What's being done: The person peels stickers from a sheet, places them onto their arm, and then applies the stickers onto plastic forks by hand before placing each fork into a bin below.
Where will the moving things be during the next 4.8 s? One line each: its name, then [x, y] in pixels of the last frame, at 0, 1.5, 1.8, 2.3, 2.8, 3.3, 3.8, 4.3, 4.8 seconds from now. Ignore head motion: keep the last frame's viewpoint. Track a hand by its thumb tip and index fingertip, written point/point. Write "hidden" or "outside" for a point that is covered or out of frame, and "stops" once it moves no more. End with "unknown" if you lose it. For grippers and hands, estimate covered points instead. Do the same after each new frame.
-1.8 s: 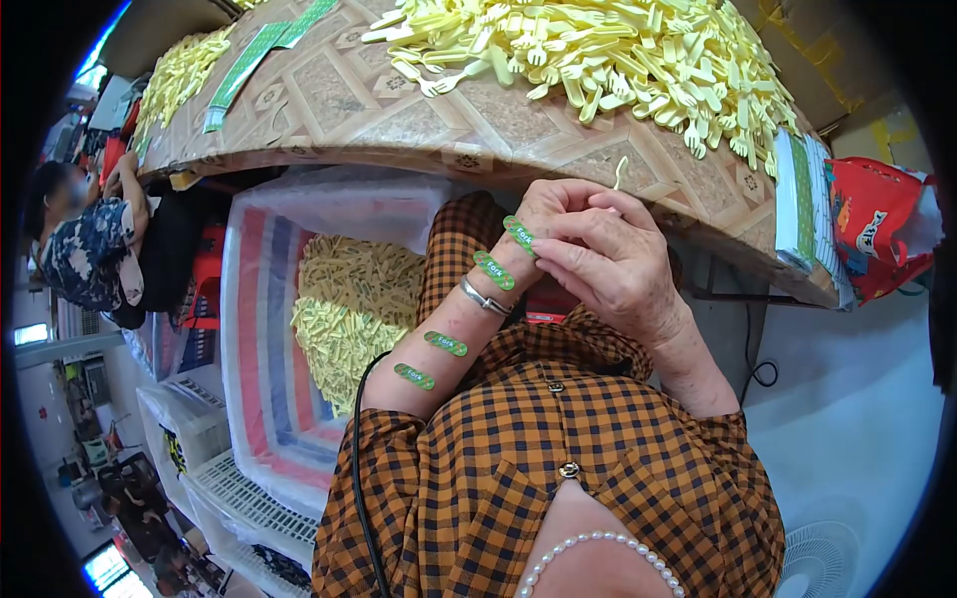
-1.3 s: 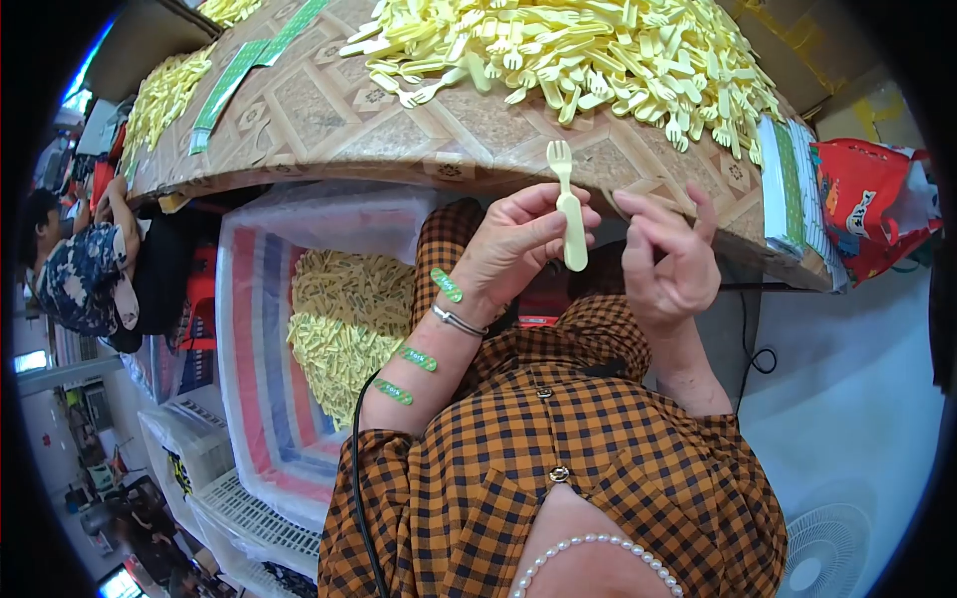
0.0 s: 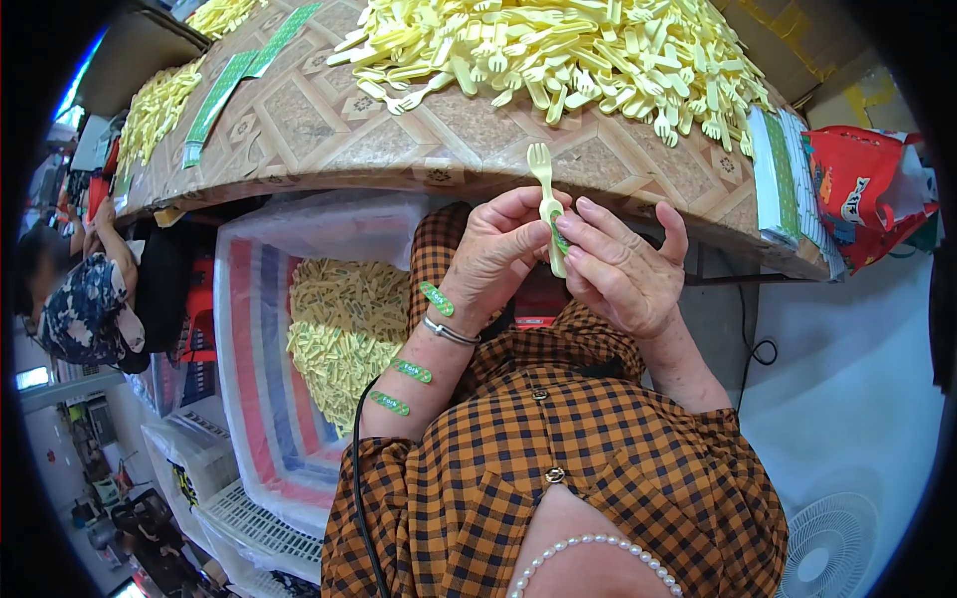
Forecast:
yellow plastic fork: hidden hidden hidden hidden hidden hidden [559, 100] [595, 143] [526, 175]
left hand: [545, 224]/[558, 193] outside outside/[626, 498] outside/[361, 581] [302, 566]/[286, 561] [254, 456]/[289, 473] [216, 307]/[219, 174] [527, 194]/[533, 166] [525, 176]/[539, 160]
right hand: [573, 253]/[578, 254] [570, 215]/[563, 194] [563, 150]/[571, 116] [563, 146]/[569, 115] [562, 148]/[568, 117] [563, 152]/[570, 126] [558, 148]/[555, 117] [633, 172]/[620, 168] [555, 238]/[559, 217]

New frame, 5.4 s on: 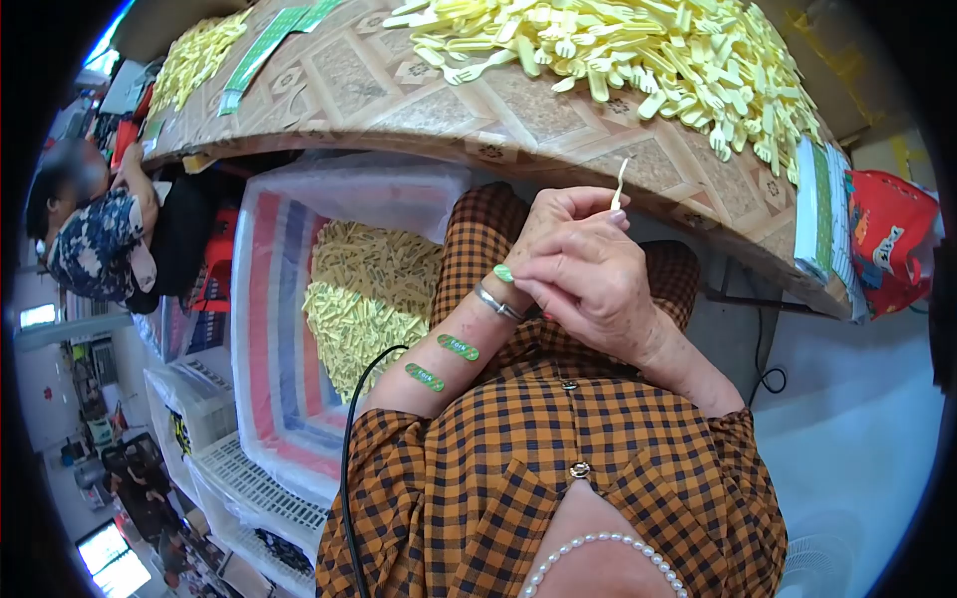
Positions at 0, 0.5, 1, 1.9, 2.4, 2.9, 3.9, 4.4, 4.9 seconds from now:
yellow plastic fork: hidden hidden hidden hidden hidden hidden [736, 134] [653, 200] [626, 240]
green oval sticker: [507, 275] [651, 238] [648, 237] [628, 237] [608, 248] [599, 246] hidden hidden hidden
left hand: [619, 212]/[624, 203] [605, 217]/[632, 201] [606, 226]/[629, 201] [608, 226]/[627, 201] [597, 219]/[614, 197] [581, 207]/[606, 188] [486, 162]/[536, 160] [638, 210]/[645, 170] [601, 207]/[629, 213]
right hand: [538, 283]/[533, 267] [654, 252]/[667, 248] [643, 266]/[661, 256] [628, 267]/[639, 255] [614, 270]/[621, 260] [599, 287]/[598, 225] [736, 159]/[742, 149] [694, 219]/[681, 203] [667, 211]/[657, 202]

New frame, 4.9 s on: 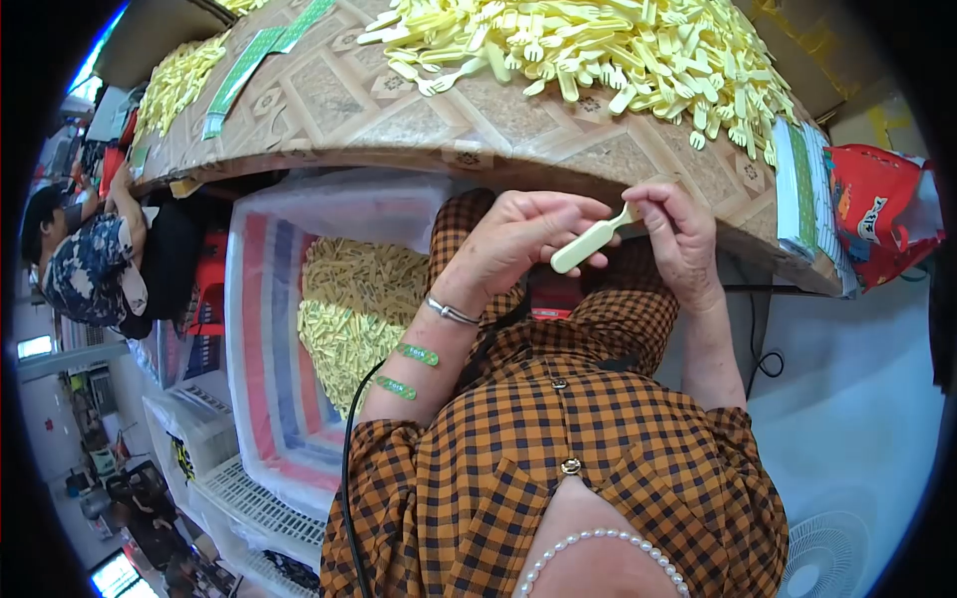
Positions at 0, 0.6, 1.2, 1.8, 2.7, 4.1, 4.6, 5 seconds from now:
yellow plastic fork: [603, 233] [591, 170] [573, 183] [597, 198] [589, 194] [500, 188] hidden hidden
green oval sticker: [419, 354] [419, 354] [516, 286] [622, 213] [605, 209] [507, 211] hidden hidden
left hand: [573, 202]/[603, 206] [589, 167]/[604, 162] [566, 197]/[581, 169] [590, 218]/[606, 183] [583, 213]/[595, 177] [467, 201]/[506, 183] [283, 195]/[314, 187] [473, 158]/[530, 161]
right hand: [641, 201]/[630, 193] [492, 338]/[471, 330] [598, 215]/[601, 208] [625, 239]/[636, 236] [609, 238]/[622, 235] [617, 209]/[614, 171] [690, 107]/[697, 84] [716, 119]/[715, 111]

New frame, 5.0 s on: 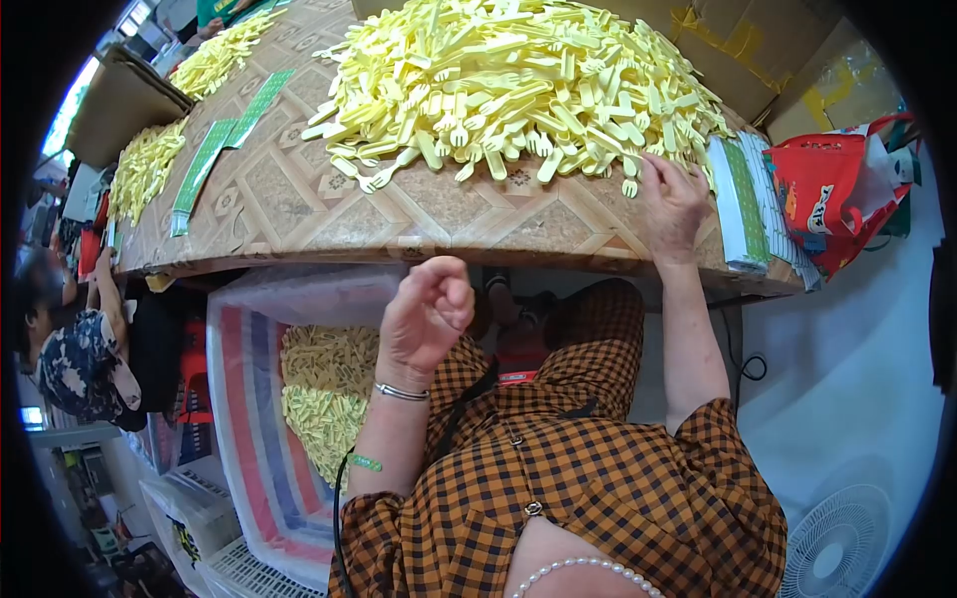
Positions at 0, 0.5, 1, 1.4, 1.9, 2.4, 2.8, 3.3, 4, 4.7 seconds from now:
yellow plastic fork: [625, 151] [550, 281] [524, 277] [523, 254] [531, 263] [522, 280] [521, 285] [519, 284] [508, 284] [510, 290]
green oval sticker: [365, 462] [365, 462] [365, 462] [365, 462] [391, 444] [541, 300] [537, 310] [522, 311] [510, 313] hidden
left hand: [408, 265]/[460, 260] [477, 272]/[542, 285] [521, 298]/[538, 268] [526, 264]/[537, 248] [531, 275]/[540, 258] [516, 297]/[533, 261] [517, 301]/[531, 267] [514, 302]/[528, 267] [504, 300]/[516, 267] [494, 303]/[513, 273]
right hand: [641, 167]/[639, 159] [597, 279]/[588, 272] [523, 315]/[507, 308] [430, 453]/[406, 449] [404, 433]/[402, 424] [561, 304]/[568, 306] [553, 318]/[563, 317] [539, 324]/[552, 323] [530, 326]/[535, 325] [523, 351]/[519, 324]

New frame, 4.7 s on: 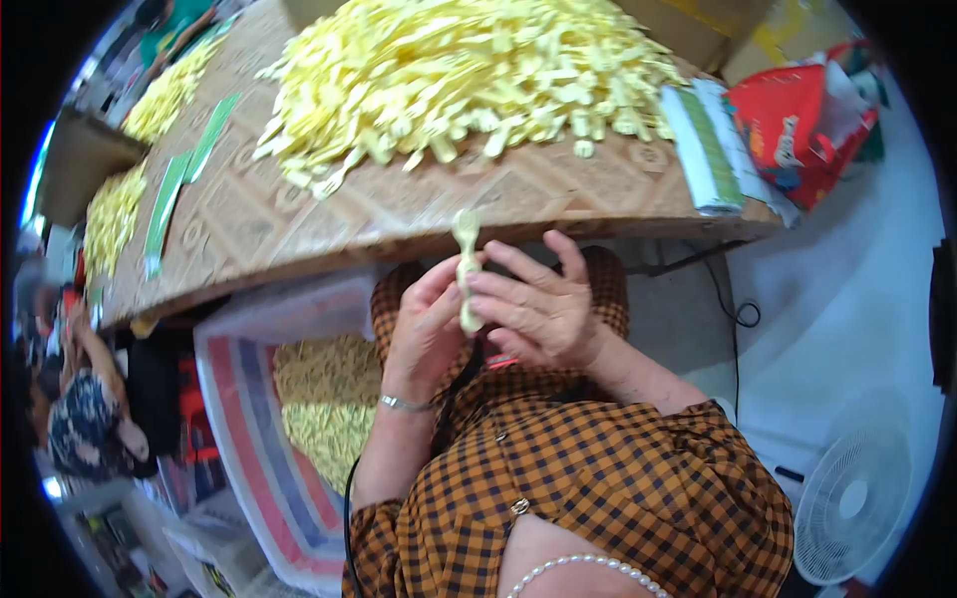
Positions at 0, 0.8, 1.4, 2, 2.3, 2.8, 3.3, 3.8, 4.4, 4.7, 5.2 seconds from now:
green sticker sheet: [704, 149] [704, 149] [703, 144] [427, 256] [429, 244] [477, 201] [463, 202] [465, 197] [460, 195] stops
left hand: [455, 284]/[471, 252] [193, 366]/[201, 365] [278, 297]/[317, 270] [424, 278]/[432, 263] [421, 284]/[431, 260] [451, 297]/[460, 293] [452, 292]/[463, 292] [467, 293]/[473, 290] [468, 293]/[471, 284] stops
right hand: [491, 329]/[481, 301] [716, 174]/[737, 160] [735, 176]/[733, 173] [494, 307]/[496, 267] [484, 295]/[475, 281] [500, 240]/[494, 235] [493, 285]/[491, 269] [483, 291]/[485, 286] [483, 290]/[485, 285] [488, 285]/[486, 279] [479, 293]/[480, 282]

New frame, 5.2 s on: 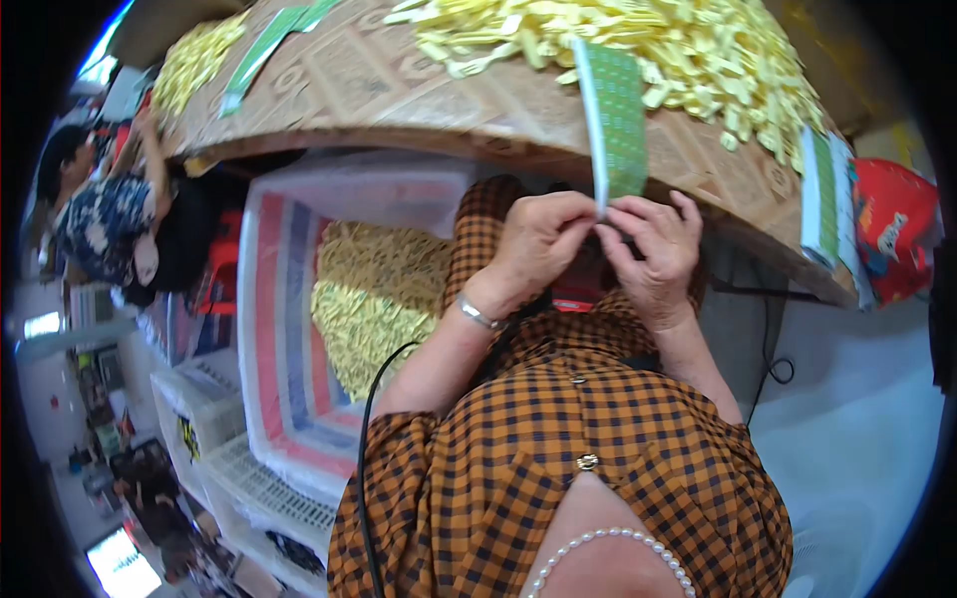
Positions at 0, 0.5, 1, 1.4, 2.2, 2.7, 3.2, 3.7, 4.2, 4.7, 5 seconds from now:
green sticker sheet: [615, 124] [599, 117] [614, 129] [606, 133] [600, 128] [610, 128] [606, 122] [605, 124] [591, 123] [592, 124] [606, 125]
green oval sticker: hidden hidden [568, 232] [474, 282] [500, 273] stops
green oval sticker: hidden hidden hidden hidden hidden hidden hidden [587, 219] [497, 231] stops
left hand: [591, 218]/[601, 212] [588, 220]/[593, 216] [589, 208]/[599, 213] [580, 209]/[588, 213] [565, 202]/[575, 202] [586, 217]/[597, 211] [590, 220]/[598, 218] [582, 203]/[594, 206] [549, 199]/[561, 198] [541, 197]/[556, 196] [560, 200]/[575, 202]
right hand: [608, 226]/[616, 215] [617, 221]/[614, 213] [611, 239]/[610, 240] [522, 310]/[512, 286] [600, 228]/[604, 197] [607, 224]/[612, 212] [614, 223]/[617, 219] [615, 230]/[619, 225] [595, 237]/[597, 206] [606, 215]/[621, 172] [620, 216]/[624, 187]

